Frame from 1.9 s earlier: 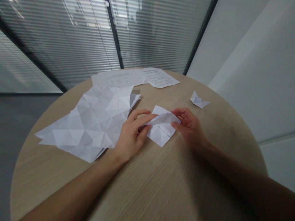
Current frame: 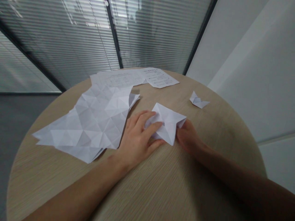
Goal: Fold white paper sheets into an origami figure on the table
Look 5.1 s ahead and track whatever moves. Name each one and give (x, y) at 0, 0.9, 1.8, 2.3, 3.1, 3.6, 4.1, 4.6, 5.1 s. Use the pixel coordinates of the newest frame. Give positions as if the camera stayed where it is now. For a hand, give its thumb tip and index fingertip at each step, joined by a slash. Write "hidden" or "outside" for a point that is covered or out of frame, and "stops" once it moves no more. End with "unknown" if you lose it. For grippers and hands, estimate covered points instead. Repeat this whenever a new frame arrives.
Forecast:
white creased paper sheet: (166, 123) (161, 125) (162, 126) (161, 126) (162, 126) (162, 123) (165, 115) (163, 116) (162, 116)
left hand: (165, 140)/(161, 124) (141, 123)/(147, 122) (146, 132)/(149, 125) (149, 135)/(145, 137) (143, 130)/(149, 109) (144, 127)/(144, 124) (144, 117)/(141, 114) (146, 119)/(142, 106) (142, 120)/(140, 101)

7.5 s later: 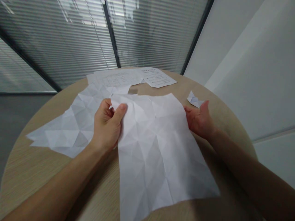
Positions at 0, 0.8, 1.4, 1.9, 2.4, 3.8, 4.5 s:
white creased paper sheet: (159, 150) (152, 140) (96, 111) (90, 124) (82, 121) stops
white origami paper boat / sheet: (194, 101) (194, 101) (196, 103) (195, 100) (179, 111) (166, 126) (163, 126)
left hand: (129, 105)/(120, 105) (128, 109)/(125, 115) (73, 80)/(76, 90) (88, 97)/(77, 91) (116, 118)/(115, 109) (164, 136)/(163, 126) (153, 127)/(152, 130)
right hand: (194, 101)/(173, 111) (183, 104)/(183, 114) (199, 107)/(201, 103) (195, 106)/(198, 98) (185, 113)/(181, 113) (164, 121)/(169, 124) (162, 129)/(163, 118)

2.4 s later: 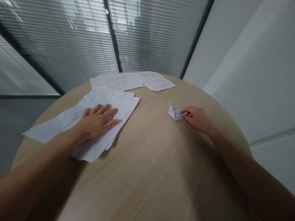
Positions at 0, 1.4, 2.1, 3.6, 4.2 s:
white origami paper boat / sheet: (177, 114) (162, 128) (159, 127) (156, 127) (151, 123)
left hand: (117, 120)/(116, 111) (162, 137)/(162, 127) (152, 129)/(151, 131) (152, 130)/(153, 121) (148, 122)/(148, 124)
right hand: (183, 116)/(180, 115) (163, 123)/(167, 126) (160, 131)/(161, 120) (162, 126)/(165, 122) (165, 125)/(166, 134)

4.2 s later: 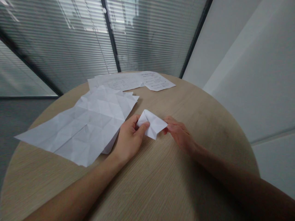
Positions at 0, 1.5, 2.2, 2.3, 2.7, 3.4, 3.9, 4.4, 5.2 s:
white origami paper boat / sheet: (152, 124) (157, 128) (159, 130) (158, 132) (159, 132) (162, 132) (163, 129) (165, 131) (158, 128)
left hand: (148, 123)/(148, 125) (149, 133)/(150, 134) (145, 136)/(151, 139) (146, 138)/(152, 140) (152, 139)/(151, 127) (152, 130)/(150, 133) (165, 148)/(160, 125) (151, 143)/(162, 132) (139, 133)/(146, 120)
right hand: (165, 126)/(167, 135) (166, 131)/(162, 129) (173, 131)/(167, 134) (172, 133)/(166, 135) (164, 136)/(161, 121) (168, 124)/(171, 124) (167, 120)/(171, 118) (168, 121)/(170, 120) (165, 133)/(160, 125)

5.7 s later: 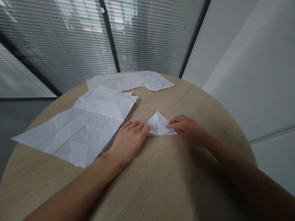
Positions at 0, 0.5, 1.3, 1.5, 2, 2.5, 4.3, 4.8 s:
white origami paper boat / sheet: (159, 125) (160, 126) (160, 123) (160, 125) (158, 122) (166, 117) (154, 112) (140, 116)
left hand: (140, 132)/(144, 136) (146, 134)/(150, 130) (142, 133)/(145, 135) (149, 138)/(147, 138) (148, 133)/(145, 117) (144, 125)/(139, 107) (129, 106)/(133, 113) (109, 95)/(116, 93)
right hand: (175, 129)/(165, 129) (175, 133)/(169, 126) (183, 131)/(179, 134) (175, 135)/(179, 137) (173, 120)/(172, 121) (188, 106)/(187, 111) (180, 115)/(180, 116) (170, 126)/(175, 127)

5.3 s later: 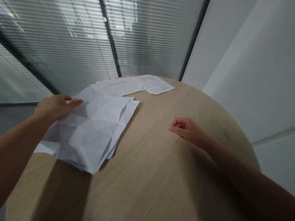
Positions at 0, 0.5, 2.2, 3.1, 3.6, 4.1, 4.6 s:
white origami paper boat / sheet: (88, 128) (80, 128) (84, 125) (84, 125) (86, 117) (88, 117) (111, 121)
left hand: (87, 100)/(76, 98) (121, 134)/(119, 120) (147, 175)/(143, 116) (138, 146)/(139, 132) (109, 127)/(99, 124) (101, 123)/(98, 130) (119, 122)/(118, 126)
right hand: (168, 129)/(172, 132) (170, 128)/(173, 131) (217, 147)/(198, 95) (170, 153)/(163, 139) (175, 141)/(169, 134) (177, 140)/(171, 134) (180, 134)/(178, 117)

